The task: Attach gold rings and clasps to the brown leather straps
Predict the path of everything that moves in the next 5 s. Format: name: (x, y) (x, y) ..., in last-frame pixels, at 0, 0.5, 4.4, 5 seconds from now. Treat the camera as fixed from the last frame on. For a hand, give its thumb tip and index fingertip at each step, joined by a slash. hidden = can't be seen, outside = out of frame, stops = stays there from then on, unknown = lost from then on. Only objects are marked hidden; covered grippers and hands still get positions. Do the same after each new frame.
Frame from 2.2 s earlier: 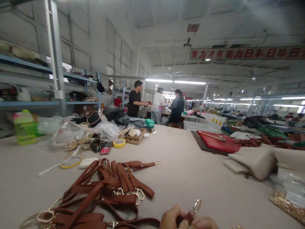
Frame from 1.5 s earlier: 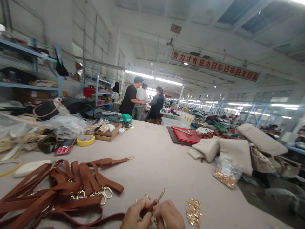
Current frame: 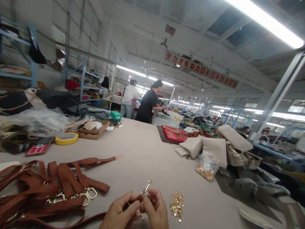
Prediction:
right hand: (143, 199)/(144, 195) (136, 208)/(132, 206) (146, 220)/(138, 224) unknown

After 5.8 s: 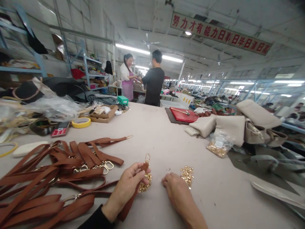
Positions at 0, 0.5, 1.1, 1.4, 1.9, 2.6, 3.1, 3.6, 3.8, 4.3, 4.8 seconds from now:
brown leather strap with gold clasp: (136, 188) (145, 186) (150, 182) (148, 182) (137, 199) (143, 206) (146, 192) (149, 180) (142, 197) (142, 201) (143, 202)
left hand: (148, 170)/(148, 167) (154, 178)/(157, 175) (154, 185)/(159, 185) (155, 181)/(158, 174) (150, 173)/(153, 175) (156, 180)/(153, 181) unknown
right hand: (165, 179)/(162, 185) (154, 179)/(152, 181) (155, 181)/(158, 185) (157, 178)/(161, 179) (179, 171)/(175, 165) (198, 185)/(192, 179) unknown

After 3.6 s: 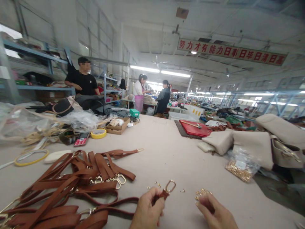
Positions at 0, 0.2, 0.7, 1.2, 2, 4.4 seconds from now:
brown leather strap with gold clasp: (162, 198) (156, 218) (157, 223) (157, 224) (165, 200) hidden
left hand: (165, 195)/(164, 200) (167, 198)/(168, 200) (171, 200)/(173, 201) (170, 202)/(175, 203) (173, 203)/(170, 206) (110, 201)/(112, 194)
right hand: (196, 200)/(197, 204) (182, 198)/(182, 202) (174, 202)/(172, 206) (175, 204)/(173, 209) (176, 198)/(176, 189) (184, 203)/(180, 196)

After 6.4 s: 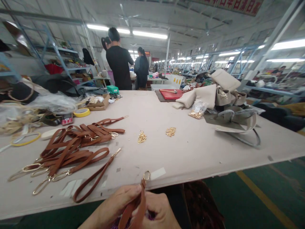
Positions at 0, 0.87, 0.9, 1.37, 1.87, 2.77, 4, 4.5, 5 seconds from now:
brown leather strap with gold clasp: (137, 207) (148, 193) (148, 193) (150, 191) (146, 176) (137, 145) (138, 136) (140, 136) (143, 136)
left hand: (141, 185)/(143, 199) (153, 194)/(156, 186) (153, 194)/(157, 187) (154, 192)/(162, 188) unknown
right hand: (133, 217)/(132, 228) (154, 193)/(154, 195) (154, 193)/(154, 195) (152, 194)/(156, 197) (148, 177)/(152, 179) (165, 132)/(162, 132) (146, 133)/(143, 133) unknown

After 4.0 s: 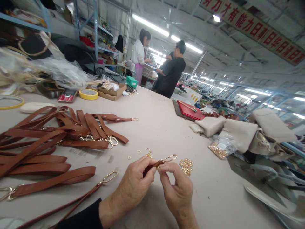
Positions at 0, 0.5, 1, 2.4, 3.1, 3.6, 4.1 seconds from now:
brown leather strap with gold clasp: (150, 168) (154, 170) (157, 171) hidden hidden hidden hidden
brown leather strap with gold clasp: (71, 205) (71, 205) (71, 205) (74, 215) (113, 165) (124, 179) (129, 178)

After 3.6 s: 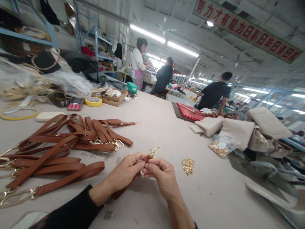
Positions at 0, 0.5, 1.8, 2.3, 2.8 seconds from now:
brown leather strap with gold clasp: (133, 173) (136, 173) (135, 185) (131, 187) (131, 187)
left hand: (149, 163)/(153, 165) (149, 164)/(156, 165) (152, 169)/(154, 160) (150, 166)/(153, 174) (152, 170)/(151, 172)
right hand: (148, 164)/(148, 164) (148, 167)/(147, 167) (186, 163)/(186, 159) (196, 167)/(192, 163) (194, 167)/(193, 167)

